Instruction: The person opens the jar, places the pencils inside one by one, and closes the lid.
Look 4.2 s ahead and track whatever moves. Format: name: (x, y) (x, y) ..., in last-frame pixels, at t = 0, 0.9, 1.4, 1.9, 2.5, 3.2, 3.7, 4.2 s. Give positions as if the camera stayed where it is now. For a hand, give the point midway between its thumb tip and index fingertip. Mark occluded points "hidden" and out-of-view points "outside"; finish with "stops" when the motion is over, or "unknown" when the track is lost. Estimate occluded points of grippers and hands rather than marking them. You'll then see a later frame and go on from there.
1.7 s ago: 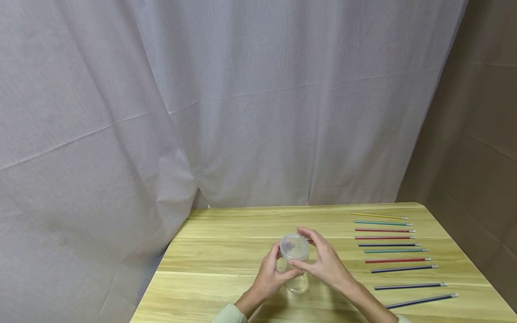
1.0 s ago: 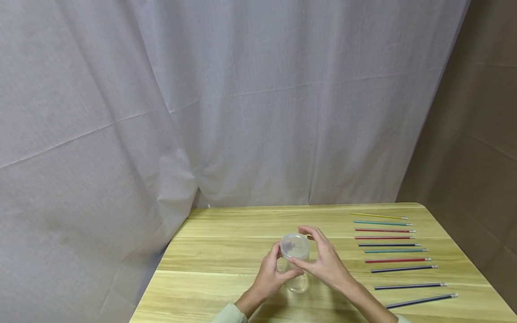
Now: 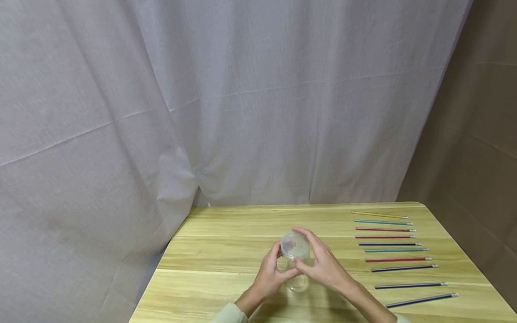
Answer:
clear round jar lid: (296, 245) (295, 245) (296, 244) (309, 242) (340, 275) (345, 304) stops
right hand: (302, 242) (301, 242) (303, 241) (317, 239) (344, 271) (347, 298) (349, 301) (361, 287)

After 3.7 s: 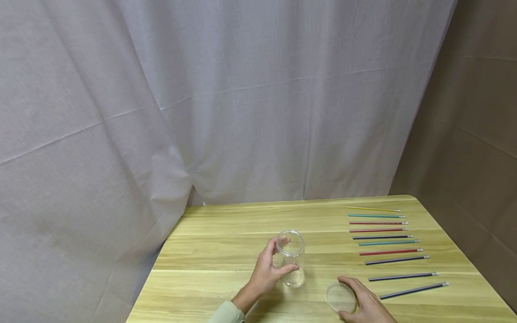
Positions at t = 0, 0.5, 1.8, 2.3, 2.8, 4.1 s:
dark blue pencil: (414, 291) (414, 291) (414, 291) (414, 291) (410, 294) (359, 260)
right hand: (344, 294) (355, 280) (387, 293) (385, 295) (377, 287) (358, 240)

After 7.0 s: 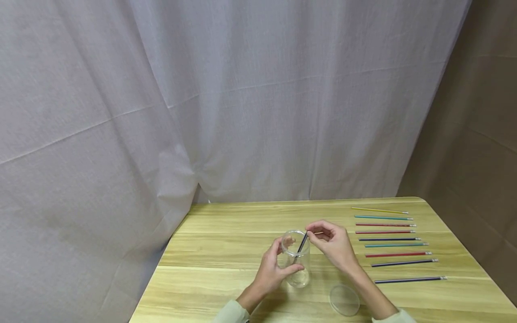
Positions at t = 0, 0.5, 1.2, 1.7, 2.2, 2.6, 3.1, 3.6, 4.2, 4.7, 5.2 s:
dark blue pencil: (411, 280) (411, 280) (411, 280) (411, 280) (411, 280) (411, 280) (411, 280) (411, 280) (410, 279) (410, 281) (412, 292)
right hand: (315, 231) (313, 235) (314, 235) (315, 234) (346, 234) (373, 253) (382, 272) (383, 278) (383, 279) (382, 280) (378, 277)

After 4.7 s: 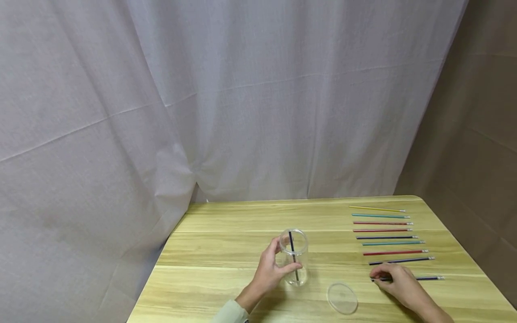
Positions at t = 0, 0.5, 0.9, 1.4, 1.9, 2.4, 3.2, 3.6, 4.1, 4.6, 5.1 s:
dark blue pencil: (408, 279) (410, 290) (406, 288) (399, 284) (386, 280) (374, 270) (364, 260) (355, 255) (340, 244) (335, 232) (327, 220)
right hand: (379, 278) (375, 275) (372, 272) (367, 264) (366, 256) (364, 249) (357, 233) (355, 228) (354, 220) (357, 209) (353, 197)

